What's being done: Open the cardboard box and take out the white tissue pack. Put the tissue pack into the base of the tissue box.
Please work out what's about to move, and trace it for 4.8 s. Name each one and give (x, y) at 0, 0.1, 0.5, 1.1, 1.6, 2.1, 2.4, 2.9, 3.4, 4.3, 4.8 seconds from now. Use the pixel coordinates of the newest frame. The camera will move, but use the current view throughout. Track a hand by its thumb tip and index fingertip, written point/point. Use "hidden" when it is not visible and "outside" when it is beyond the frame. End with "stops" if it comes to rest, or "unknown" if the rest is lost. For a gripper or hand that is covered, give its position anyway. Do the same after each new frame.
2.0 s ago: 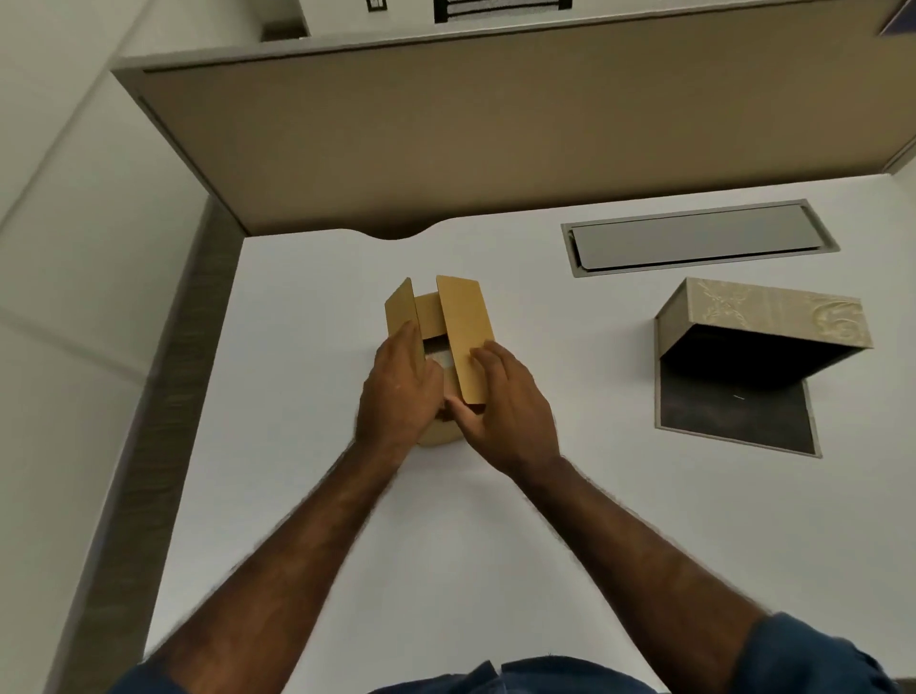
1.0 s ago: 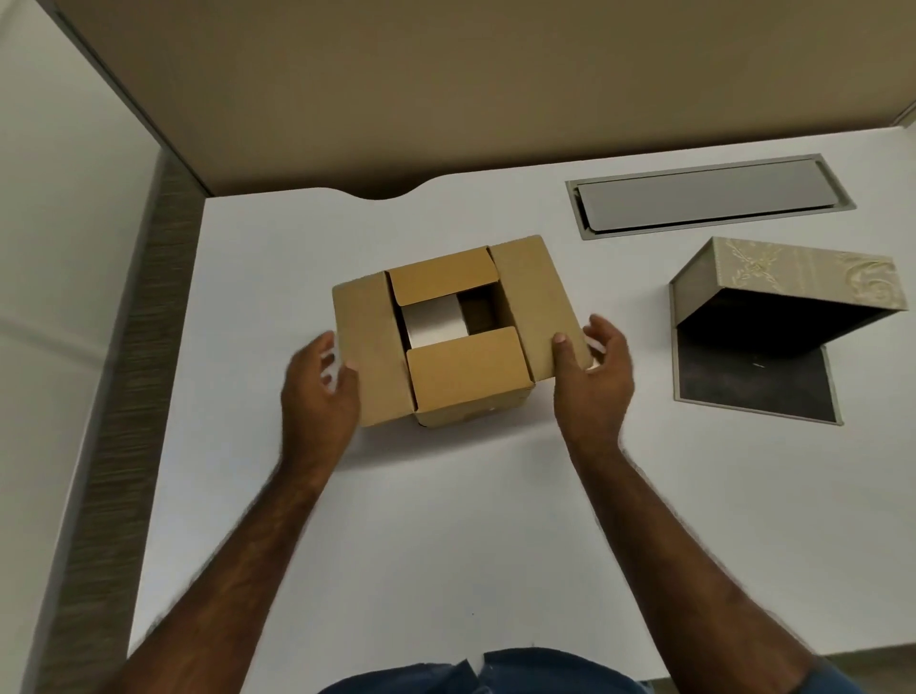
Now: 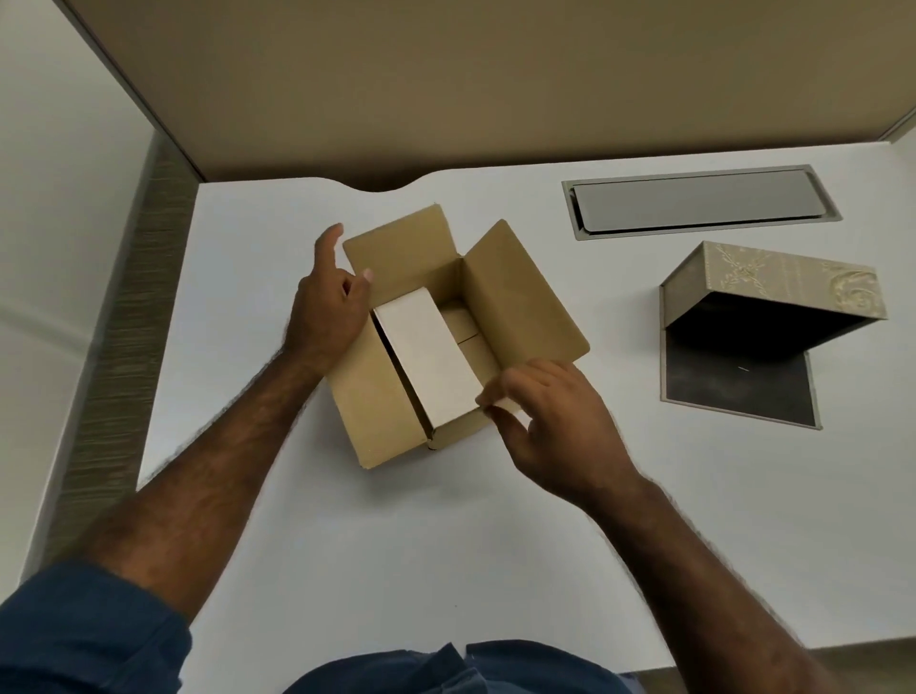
brown cardboard box: (451, 343) (447, 345) (450, 348) (446, 349) (448, 349) (448, 348) (447, 348) (445, 353) (436, 356) (429, 351) (429, 351)
white tissue pack: (428, 355) (428, 355) (428, 355) (428, 355) (431, 360) (425, 359) (423, 362) (420, 361) (423, 326) (662, 451) (803, 401)
left hand: (368, 271)/(338, 228) (360, 277)/(333, 237) (355, 284)/(362, 284) (372, 358)/(370, 332) (373, 358)/(379, 341) (371, 357)/(376, 342) (369, 358)/(374, 342) (369, 358)/(371, 339) (344, 324)/(352, 323) (616, 343)/(584, 338) (748, 316)/(697, 306)
right hand: (493, 411)/(489, 405) (501, 432)/(499, 428) (499, 470)/(499, 465) (418, 320)/(458, 325) (411, 364)/(450, 358) (398, 376)/(437, 368) (395, 364)/(443, 355) (402, 351)/(427, 349) (409, 305)/(410, 318) (637, 403)/(608, 415) (858, 346)/(781, 404)

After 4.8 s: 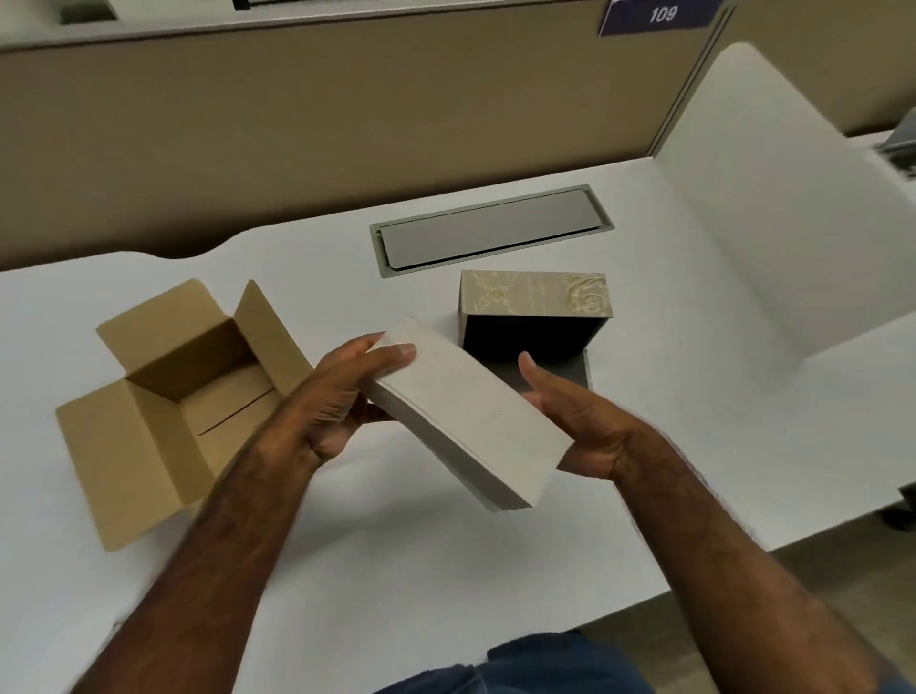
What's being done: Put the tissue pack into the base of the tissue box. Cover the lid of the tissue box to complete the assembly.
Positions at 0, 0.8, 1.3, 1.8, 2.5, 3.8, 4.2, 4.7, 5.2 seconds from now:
white tissue pack: (467, 415) (543, 369) (540, 370) stops
left hand: (410, 350)/(406, 340) (498, 358)/(483, 351) (496, 354)/(491, 351) (493, 348)/(479, 353) (484, 412)/(469, 354) (457, 316)/(456, 316) (459, 315)/(468, 321) (462, 305)/(461, 306) (467, 343)/(467, 335)
right hand: (522, 357)/(480, 416) (590, 365)/(583, 360) (582, 361)/(576, 359) (583, 365)/(590, 351) (583, 412)/(592, 341) (606, 331)/(634, 300) (598, 331)/(612, 302) (597, 325)/(607, 302) (611, 345)/(614, 335)

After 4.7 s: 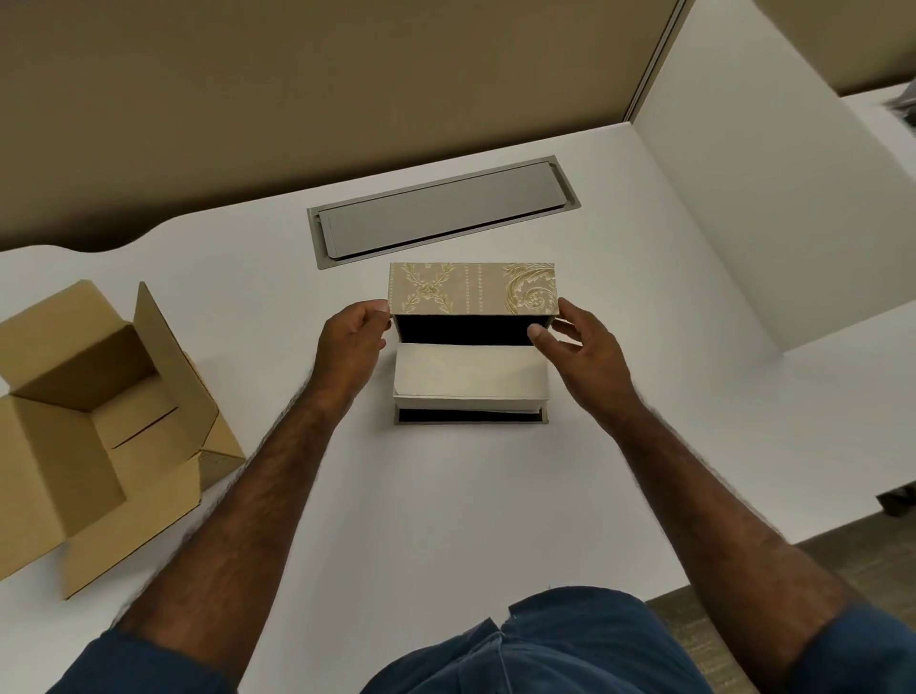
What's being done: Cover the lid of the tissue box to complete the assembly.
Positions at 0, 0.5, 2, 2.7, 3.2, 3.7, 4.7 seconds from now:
white tissue pack: (471, 375) (471, 375) (472, 379) (471, 391) (473, 406) (472, 346) (472, 346)
beige patterned tissue box with hinged lid: (472, 299) (473, 320) (472, 327) (474, 338) (473, 353) (474, 352) (471, 361)
left hand: (380, 305)/(386, 304) (388, 348)/(388, 339) (433, 406)/(389, 345) (427, 394)/(389, 353) (422, 402)/(388, 373) (417, 401)/(387, 379) (395, 411)/(386, 413)
right hand: (532, 326)/(550, 297) (550, 348)/(556, 335) (554, 341)/(559, 348) (542, 378)/(560, 365) (541, 406)/(559, 387) (541, 396)/(561, 388) (539, 404)/(552, 402)

